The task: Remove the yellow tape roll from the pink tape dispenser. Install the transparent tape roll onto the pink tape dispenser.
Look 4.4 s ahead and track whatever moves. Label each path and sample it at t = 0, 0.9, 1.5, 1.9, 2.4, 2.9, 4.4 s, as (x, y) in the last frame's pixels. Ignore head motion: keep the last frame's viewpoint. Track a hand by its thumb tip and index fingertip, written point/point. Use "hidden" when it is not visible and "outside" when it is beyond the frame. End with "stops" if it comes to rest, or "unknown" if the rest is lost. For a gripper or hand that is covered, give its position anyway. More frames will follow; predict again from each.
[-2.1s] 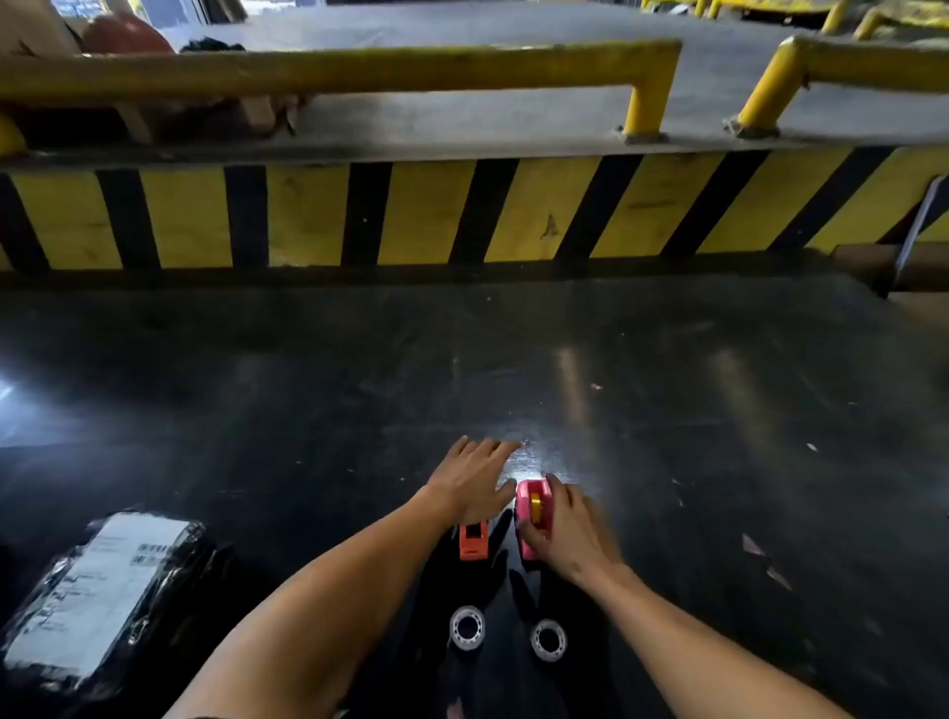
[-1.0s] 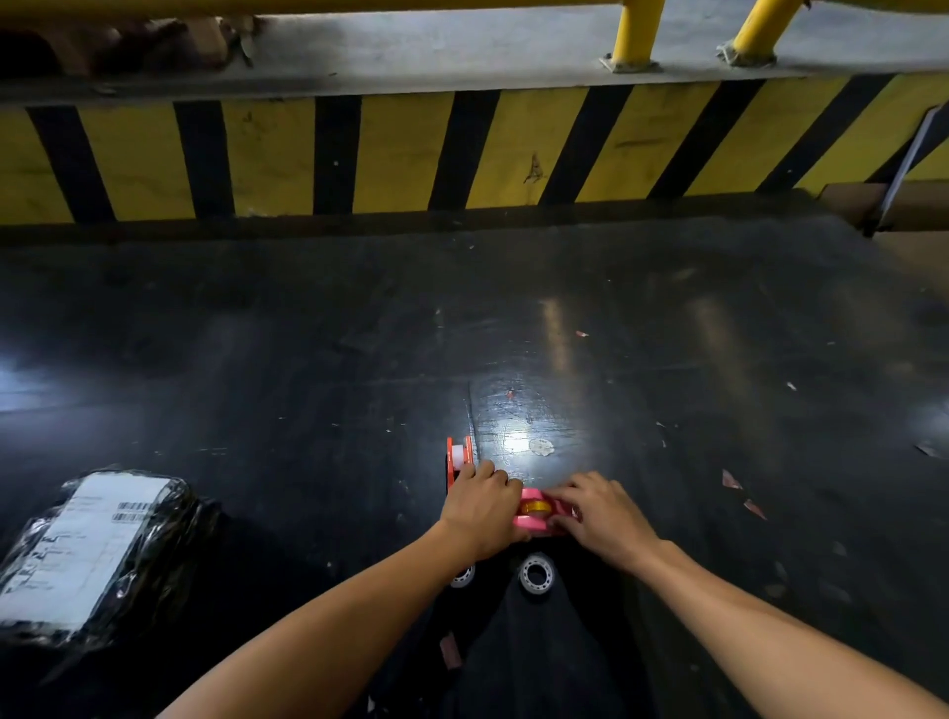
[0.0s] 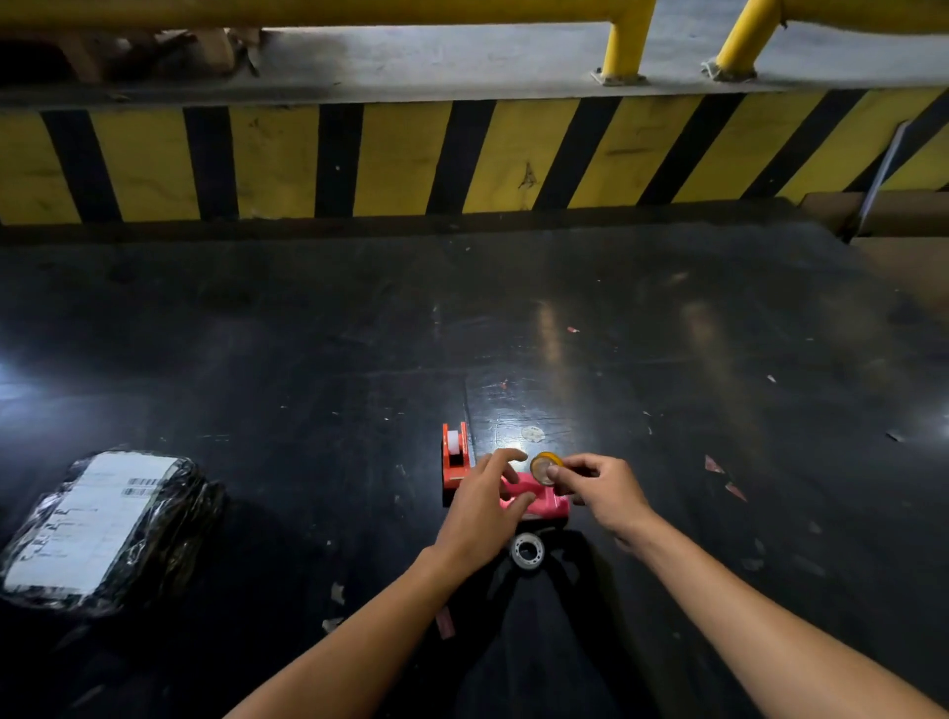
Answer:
pink tape dispenser: (535, 500) (526, 517) (526, 517) (526, 517) (526, 517) (526, 517) (528, 501)
yellow tape roll: (546, 468) (599, 557) stops
transparent tape roll: (528, 550) (528, 550) (526, 548) (509, 508) (507, 488) (503, 492) (528, 491)
left hand: (533, 496)/(526, 457) (474, 519)/(472, 506) (472, 524)/(469, 510) (474, 509)/(467, 499) (494, 494)/(496, 474) (502, 501)/(500, 484) (529, 514)/(517, 481)
right hand: (547, 472)/(550, 472) (582, 578)/(591, 540) (523, 565)/(515, 519) (504, 525)/(507, 499) (506, 507)/(507, 476) (504, 491)/(504, 473) (537, 495)/(531, 481)

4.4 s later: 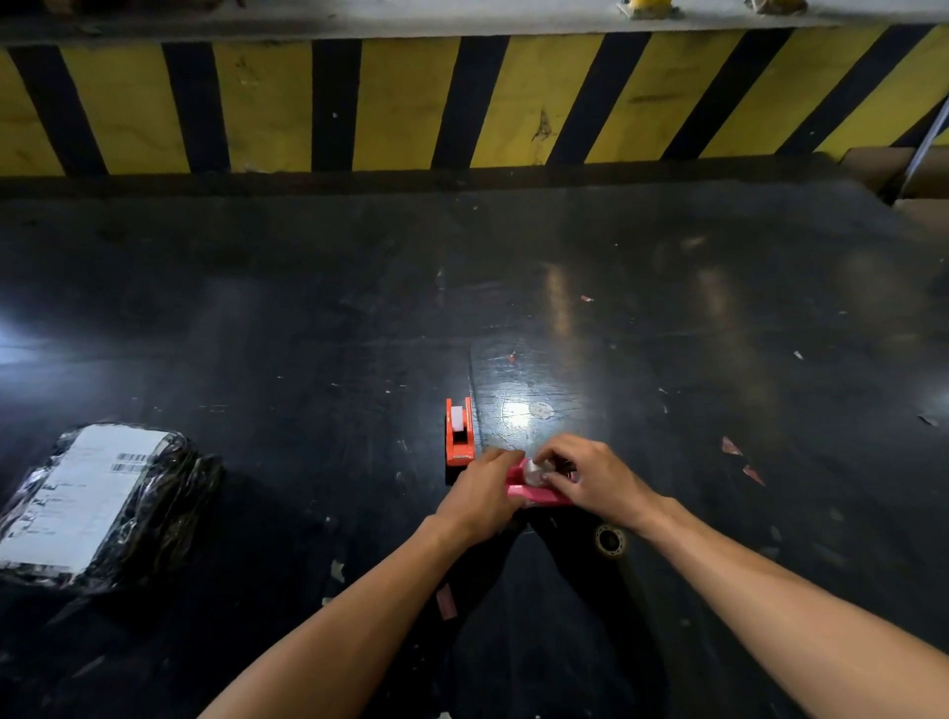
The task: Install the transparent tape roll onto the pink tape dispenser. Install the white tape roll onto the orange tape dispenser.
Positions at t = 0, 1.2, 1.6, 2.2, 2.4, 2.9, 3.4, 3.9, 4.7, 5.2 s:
pink tape dispenser: (535, 486) (530, 504) (529, 505) (534, 502) (534, 500) (534, 500) (523, 497) (551, 418) stops
orange tape dispenser: (460, 433) (460, 433) (460, 433) (460, 433) (460, 433) (460, 433) (460, 433) (460, 433) (464, 434) (503, 468)
orange dispenser side cover: hidden hidden hidden hidden hidden hidden hidden hidden (455, 433) (460, 459)
transparent tape roll: (535, 473) (526, 492) (523, 490) (526, 492) (527, 491) (528, 491) (523, 491) (559, 412) (553, 407) (553, 407)
white tape roll: (458, 418) (458, 418) (458, 418) (458, 418) (458, 418) (458, 418) (458, 418) (458, 418) (464, 421) (503, 448)
left hand: (535, 497)/(524, 461) (525, 493)/(526, 481) (529, 493)/(525, 482) (525, 491)/(522, 478) (525, 491)/(522, 478) (523, 495)/(522, 470) (429, 460)/(415, 421) (425, 478)/(413, 442) (456, 436)/(471, 425) (465, 454)/(461, 455)
right hand: (545, 478)/(539, 463) (545, 485)/(548, 488) (540, 484)/(543, 495) (581, 499)/(593, 498) (579, 496)/(593, 500) (577, 495)/(576, 498) (532, 522)/(520, 461) (531, 424)/(569, 414) (476, 429)/(464, 422) (507, 460)/(509, 448)

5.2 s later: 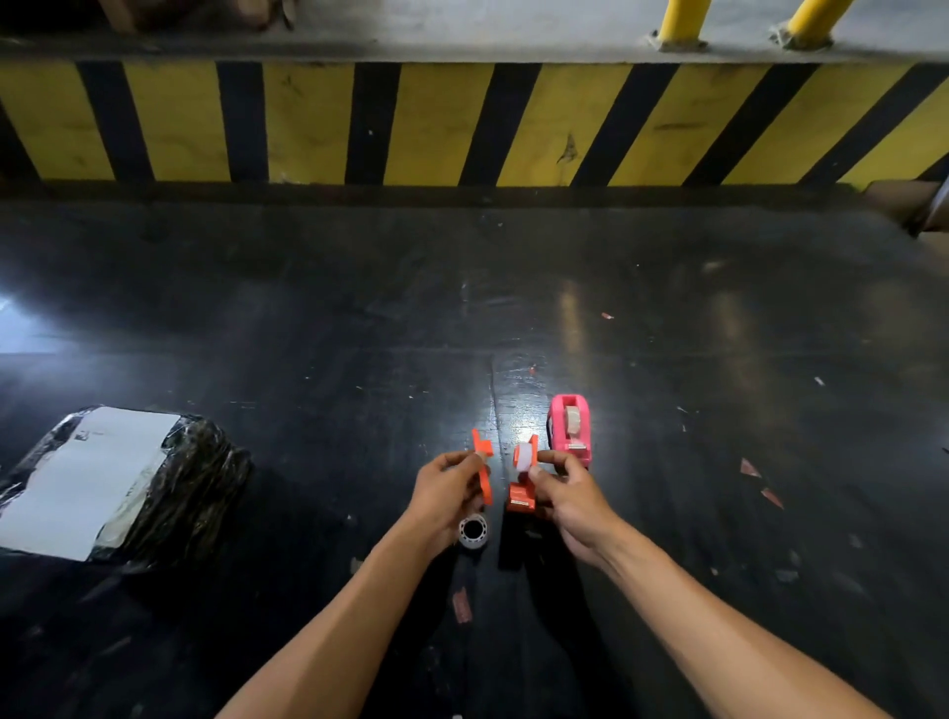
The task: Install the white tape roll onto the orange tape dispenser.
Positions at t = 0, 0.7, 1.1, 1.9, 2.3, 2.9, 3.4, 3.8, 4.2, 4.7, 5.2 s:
orange tape dispenser: (523, 476) (524, 478) (530, 477) (533, 496) (516, 524) (511, 530) (519, 526) (538, 513) (539, 512) (531, 511) (524, 511)
orange dispenser side cover: (482, 465) hidden hidden (440, 471) (440, 471) (440, 471) (440, 471) (446, 456) (446, 458) (503, 504) (511, 508)
white tape roll: (472, 529) (472, 529) (472, 529) (473, 530) (487, 517) (496, 508) (513, 508) (536, 494) (537, 493) (531, 492) (528, 492)
white tape roll: (523, 457) (519, 458) (487, 460) (482, 481) stops
left hand: (486, 461)/(481, 463) (487, 441)/(485, 446) (491, 459)/(484, 447) (493, 549)/(464, 509) (506, 525)/(495, 487) (509, 523)/(501, 482) (517, 522)/(509, 486) (447, 465)/(438, 433) (455, 464)/(450, 432) (508, 493)/(510, 456) (519, 497)/(520, 459)
right hand: (527, 469)/(529, 457) (526, 468)/(527, 454) (531, 470)/(533, 456) (535, 491)/(539, 478) (515, 519)/(516, 501) (511, 527)/(515, 508) (522, 521)/(515, 503) (543, 511)/(537, 490) (544, 511)/(539, 489) (533, 509)/(535, 468) (533, 509)/(533, 471)

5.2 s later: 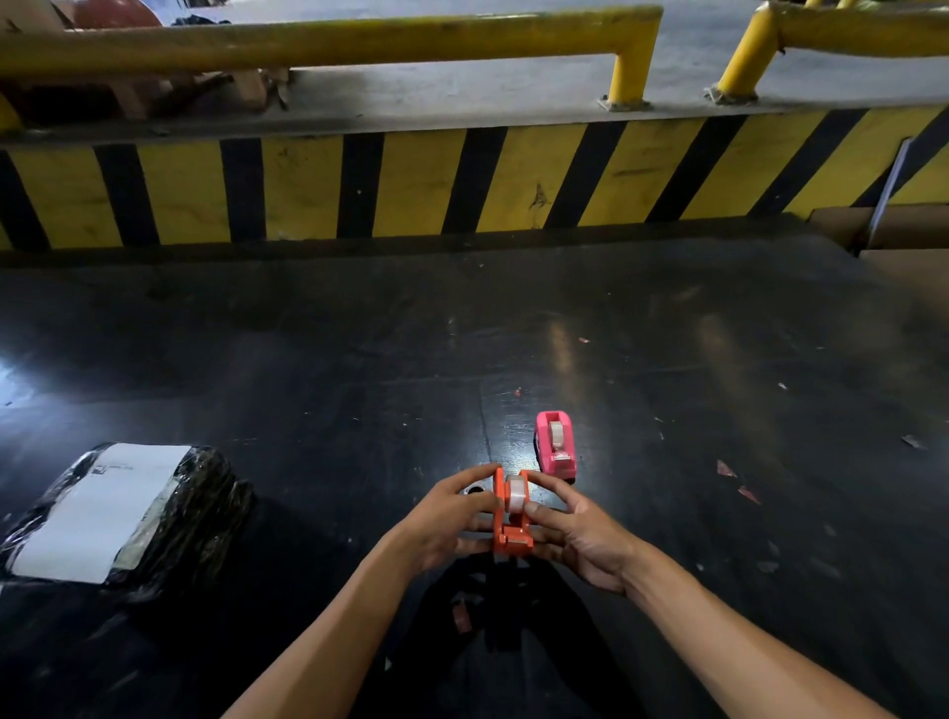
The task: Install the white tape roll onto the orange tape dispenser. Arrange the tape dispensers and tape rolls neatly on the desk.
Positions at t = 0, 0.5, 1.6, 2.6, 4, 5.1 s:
orange tape dispenser: (513, 513) (514, 517) (514, 555) (525, 553) (508, 560) (501, 437)
white tape roll: (516, 495) (516, 499) (506, 552) (509, 549) (501, 552) (505, 460)
white tape roll: (474, 492) (474, 492) (474, 492) (474, 492) (474, 492) (461, 450)
left hand: (507, 500)/(507, 467) (506, 510)/(506, 473) (505, 575)/(499, 532) (505, 570)/(499, 526) (456, 573)/(472, 510) (467, 457)/(460, 442)
right hand: (521, 508)/(519, 476) (521, 516)/(521, 482) (519, 539)/(519, 527) (561, 539)/(543, 532) (535, 582)/(499, 529) (497, 451)/(504, 413)

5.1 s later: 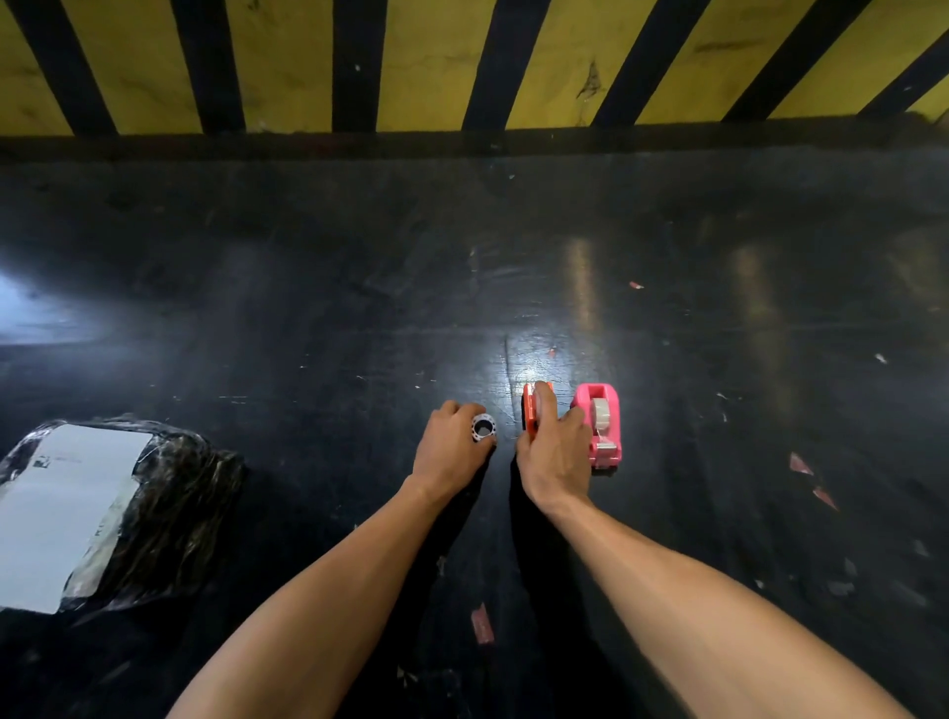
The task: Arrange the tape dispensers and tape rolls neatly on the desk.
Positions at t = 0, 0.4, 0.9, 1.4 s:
yellow tape roll: (665, 571) (665, 571) (539, 494) (428, 427)
white tape roll: (537, 445) (540, 410) stops
left hand: (491, 435)/(482, 414) (491, 439)/(479, 421) (474, 458)/(449, 411) (424, 482)/(395, 446)
right hand: (527, 433)/(538, 388) (529, 484)/(553, 438) (597, 562)/(586, 530) (435, 431)/(428, 414)

